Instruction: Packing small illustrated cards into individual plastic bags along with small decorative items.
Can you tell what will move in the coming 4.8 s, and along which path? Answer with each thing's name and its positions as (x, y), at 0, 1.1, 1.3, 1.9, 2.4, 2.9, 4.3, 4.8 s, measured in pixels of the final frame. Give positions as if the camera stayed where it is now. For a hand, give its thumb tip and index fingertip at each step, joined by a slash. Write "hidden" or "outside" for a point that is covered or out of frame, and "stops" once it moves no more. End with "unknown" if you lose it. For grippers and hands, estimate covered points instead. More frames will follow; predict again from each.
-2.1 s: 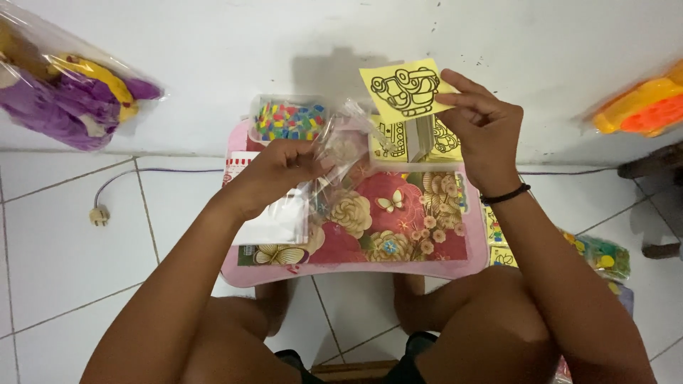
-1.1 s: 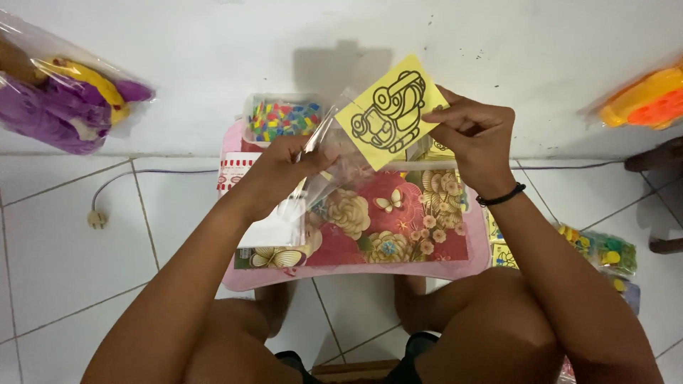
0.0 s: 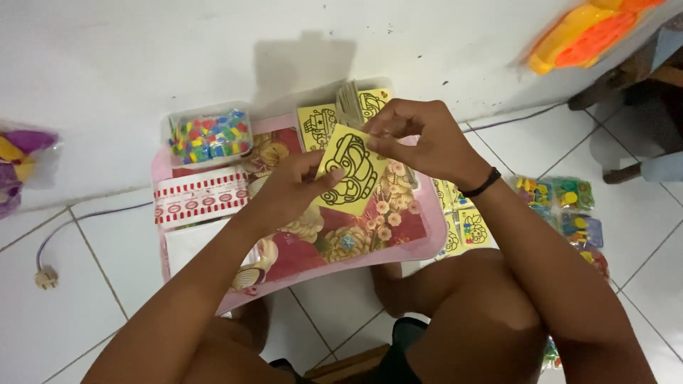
yellow card with car drawing: (350, 170) (375, 161) (368, 161) (362, 158) (355, 166) (316, 186) (178, 187) (183, 190)
clear plastic bag: (354, 158) (380, 144) (375, 147) (369, 144) (362, 152) (323, 169) (177, 164) (184, 166)
left hand: (336, 170)/(339, 182) (353, 182)/(358, 161) (349, 183)/(353, 158) (346, 181)/(354, 159) (336, 174)/(344, 157) (308, 182)/(310, 157) (155, 187)/(151, 160) (164, 187)/(155, 160)
right hand: (372, 144)/(372, 133) (405, 111)/(413, 110) (395, 127)/(397, 124) (390, 125)/(392, 125) (381, 131)/(384, 144) (340, 150)/(341, 156) (283, 155)/(263, 139) (260, 158)/(266, 147)

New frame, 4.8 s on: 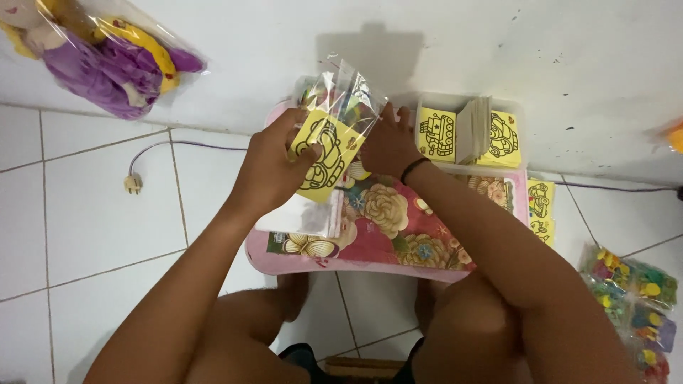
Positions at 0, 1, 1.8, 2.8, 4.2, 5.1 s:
yellow card with car drawing: (323, 155) (329, 158) (384, 172) (441, 205) (479, 196) (481, 199)
clear plastic bag: (333, 133) (339, 138) (398, 155) (449, 186) (484, 181) (486, 187)
bunch of small colorful packets: hidden hidden (456, 105) (452, 175) (465, 182) (463, 194)
left hand: (313, 147)/(309, 119) (320, 149)/(319, 121) (378, 168)/(384, 139) (436, 193)/(443, 159) (460, 196)/(458, 138) (463, 200)/(464, 142)
right hand: (365, 146)/(373, 138) (359, 144)/(373, 128) (462, 98)/(459, 90) (492, 152)/(477, 138) (489, 164)/(503, 97) (479, 186)/(485, 113)

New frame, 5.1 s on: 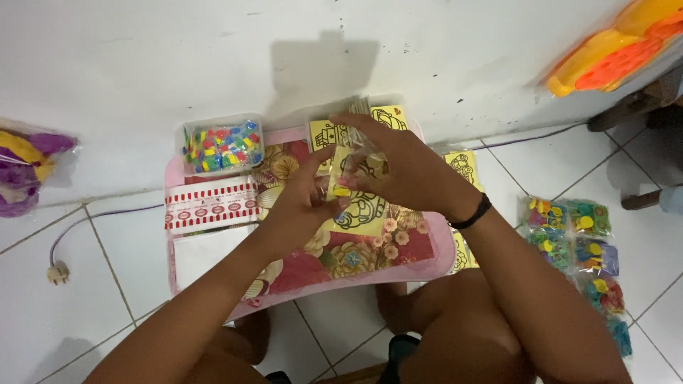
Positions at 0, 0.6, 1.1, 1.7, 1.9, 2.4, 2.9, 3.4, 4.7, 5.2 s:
yellow card with car drawing: (360, 196) (358, 195) (356, 195) (355, 196) (354, 194) (304, 159) (286, 147) (311, 170) (323, 199) (324, 202)
clear plastic bag: (361, 183) (359, 187) (357, 186) (356, 187) (355, 185) (303, 134) (281, 126) (312, 149) (330, 179) (331, 183)
bunch of small colorful packets: (341, 196) (338, 207) (339, 208) (337, 208) (336, 206) (289, 177) (273, 175) (290, 190) (296, 212) (296, 213)
left hand: (346, 202)/(337, 144) (341, 201)/(334, 150) (342, 200)/(331, 152) (343, 198)/(334, 149) (341, 196)/(334, 149) (300, 169)/(281, 120) (281, 162)/(252, 117) (302, 176)/(282, 127) (306, 208)/(307, 153) (312, 205)/(304, 155)
right hand: (347, 187)/(328, 117) (364, 172)/(321, 131) (367, 171)/(322, 132) (356, 182)/(322, 126) (355, 174)/(316, 134) (353, 134)/(355, 74) (306, 189)/(306, 168) (314, 196)/(306, 188) (322, 159)/(305, 158) (329, 148)/(319, 136)

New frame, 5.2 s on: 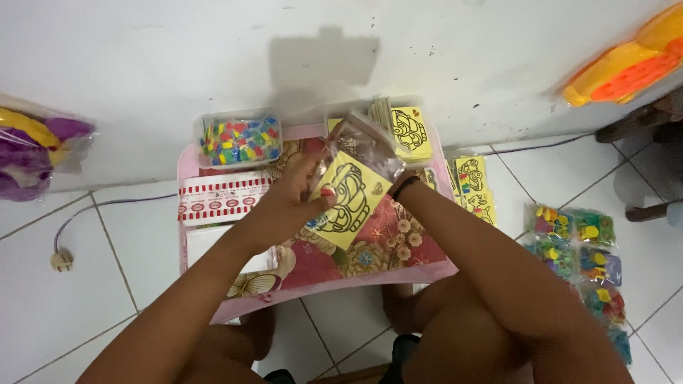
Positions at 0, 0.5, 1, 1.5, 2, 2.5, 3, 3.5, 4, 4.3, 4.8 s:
yellow card with car drawing: (347, 198) (345, 186) (323, 160) (312, 153) (289, 143) (307, 158) (309, 159) (295, 151) (323, 187) (323, 193) (331, 201)
clear plastic bag: (355, 180) (351, 166) (324, 140) (313, 133) (288, 122) (308, 137) (310, 137) (297, 131) (332, 169) (334, 176) (342, 182)
bunch of small colorful packets: (319, 208) (317, 198) (300, 180) (292, 174) (271, 166) (285, 179) (285, 179) (275, 173) (296, 201) (297, 205) (303, 211)
left hand: (337, 201)/(329, 151) (332, 187)/(325, 137) (308, 164)/(294, 123) (304, 161)/(283, 118) (283, 147)/(259, 103) (291, 165)/(277, 122) (293, 165)/(280, 123) (282, 158)/(268, 114) (312, 193)/(310, 146) (315, 187)/(318, 149) (320, 182)/(322, 149)
right hand: (347, 147)/(337, 134) (405, 108)/(374, 111) (343, 136)/(362, 115) (322, 134)/(331, 127) (341, 131)/(341, 126) (324, 155)/(331, 148) (328, 146)/(339, 146) (339, 130)/(340, 130) (399, 96)/(395, 106) (411, 101)/(408, 105) (380, 135)/(374, 139)

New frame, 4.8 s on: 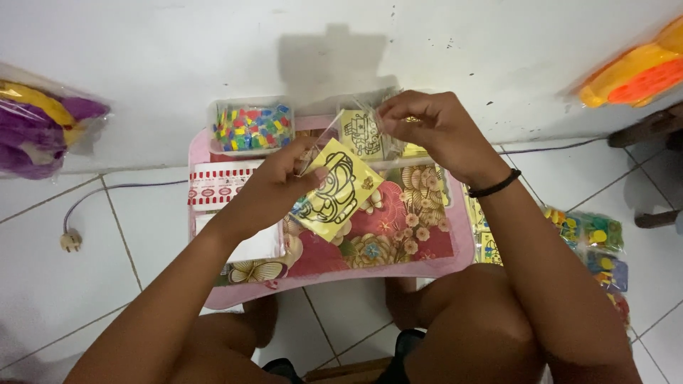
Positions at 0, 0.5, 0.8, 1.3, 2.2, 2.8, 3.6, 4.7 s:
yellow card with car drawing: (335, 189) (340, 184) (340, 182) (347, 180) (354, 180) (351, 179) (394, 179) (402, 163)
clear plastic bag: (347, 171) (348, 166) (347, 163) (353, 161) (360, 162) (358, 163) (399, 163) (400, 141)
bunch of small colorful packets: (307, 198) (309, 196) (310, 195) (317, 193) (324, 193) (321, 193) (371, 192) (387, 182)
left hand: (326, 170)/(327, 138) (326, 163)/(329, 135) (327, 167)/(330, 133) (336, 164)/(330, 131) (340, 162)/(334, 126) (333, 161)/(337, 127) (364, 186)/(368, 158) (381, 186)/(387, 159)
right hand: (386, 124)/(380, 128) (394, 134)/(385, 135) (398, 109)/(380, 133) (388, 123)/(380, 121) (390, 133)/(386, 144) (387, 132)/(387, 147) (426, 125)/(430, 129) (441, 140)/(454, 81)

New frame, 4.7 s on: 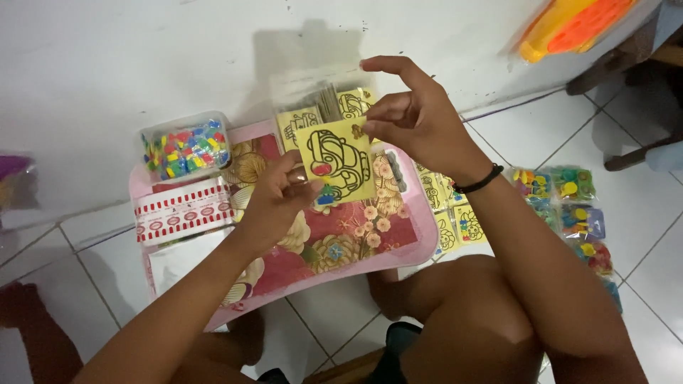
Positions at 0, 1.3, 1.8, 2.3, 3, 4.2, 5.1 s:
yellow card with car drawing: (335, 162) (316, 173) (323, 167) (330, 163) (328, 169) (295, 174) (292, 170)
clear plastic bag: (329, 140) (303, 153) (316, 154) (329, 163) (327, 169) (292, 174) (288, 171)
bunch of small colorful packets: (323, 185) (308, 194) (313, 187) (322, 180) (319, 181) (286, 202) (285, 200)
left hand: (321, 189)/(324, 159) (266, 156)/(288, 145) (282, 170)/(256, 117) (293, 163)/(298, 149) (294, 163)/(301, 161) (262, 170)/(274, 176) (259, 167)/(267, 185)
right hand: (368, 132)/(367, 67) (342, 133)/(339, 105) (350, 140)/(332, 116) (353, 144)/(344, 132) (351, 153)/(348, 150) (319, 152)/(324, 164) (325, 137)/(322, 151)

